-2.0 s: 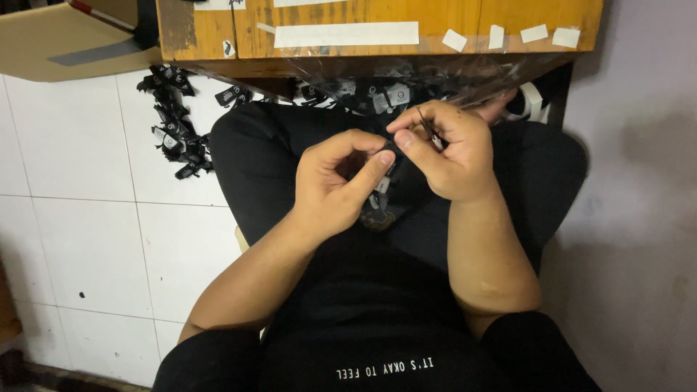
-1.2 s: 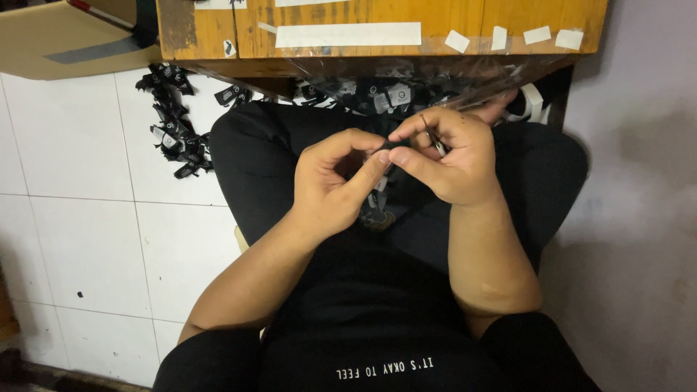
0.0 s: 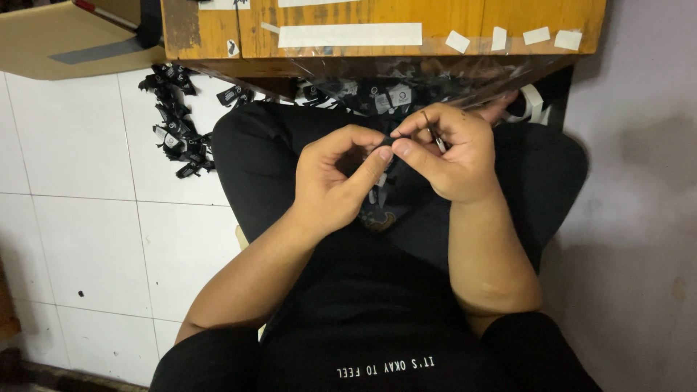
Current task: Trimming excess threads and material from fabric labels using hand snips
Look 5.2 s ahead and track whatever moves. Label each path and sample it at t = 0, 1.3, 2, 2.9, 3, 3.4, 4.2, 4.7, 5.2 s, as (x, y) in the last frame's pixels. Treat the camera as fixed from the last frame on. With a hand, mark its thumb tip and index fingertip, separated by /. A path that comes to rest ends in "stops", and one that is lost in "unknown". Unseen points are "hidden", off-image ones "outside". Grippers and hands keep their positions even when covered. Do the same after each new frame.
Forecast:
small dark metal thread snips: (436, 135) (431, 139) (419, 146) (432, 136) (437, 135) (440, 138) (448, 137) (453, 136) (454, 135)
black fabric piece with labels: (378, 169) (376, 172) (375, 174) (371, 170) (370, 169) (363, 163) (365, 166) (366, 168) (367, 175)
left hand: (388, 153)/(390, 152) (388, 158)/(393, 157) (392, 161)/(393, 165) (384, 157)/(387, 159) (382, 156)/(384, 158) (371, 146)/(373, 146) (379, 156)/(382, 158) (381, 157)/(381, 157) (389, 161)/(386, 161)
right hand: (391, 143)/(399, 133) (390, 141)/(393, 134) (389, 145)/(389, 141) (410, 144)/(397, 139) (415, 143)/(401, 136) (408, 148)/(405, 130) (405, 153)/(410, 137) (409, 147)/(412, 135) (407, 146)/(413, 135)

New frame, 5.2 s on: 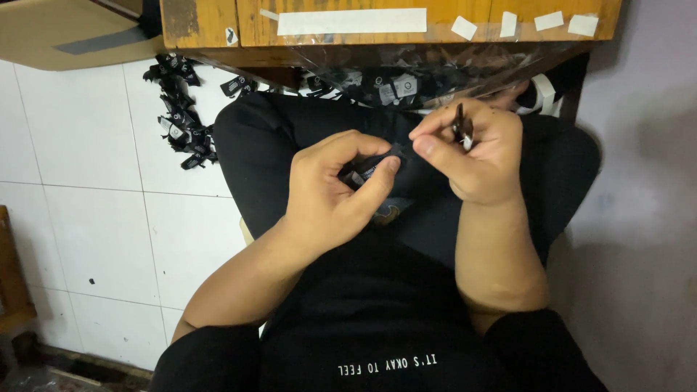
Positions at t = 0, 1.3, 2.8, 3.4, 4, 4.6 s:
small dark metal thread snips: (462, 127) (456, 150) (427, 172) (428, 172) (438, 173) (432, 164)
black fabric piece with labels: (369, 170) (375, 190) (377, 192) (376, 193) (370, 182) (366, 178)
left hand: (392, 156)/(390, 156) (389, 181)/(395, 183) (399, 187)/(405, 190) (397, 186)/(404, 192) (385, 175)/(391, 177) (371, 152)/(377, 157)
right hand: (412, 139)/(418, 128) (429, 165)/(419, 145) (406, 186)/(407, 173) (406, 187)/(407, 173) (422, 194)/(416, 175) (408, 182)/(408, 159)

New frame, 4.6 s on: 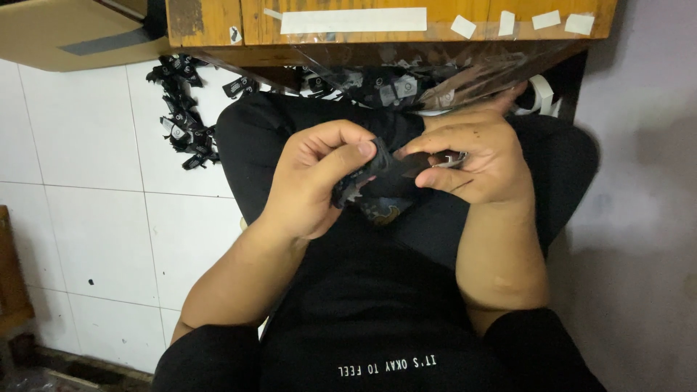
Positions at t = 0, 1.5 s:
left hand: (371, 149)/(377, 153) (384, 152)/(391, 157)

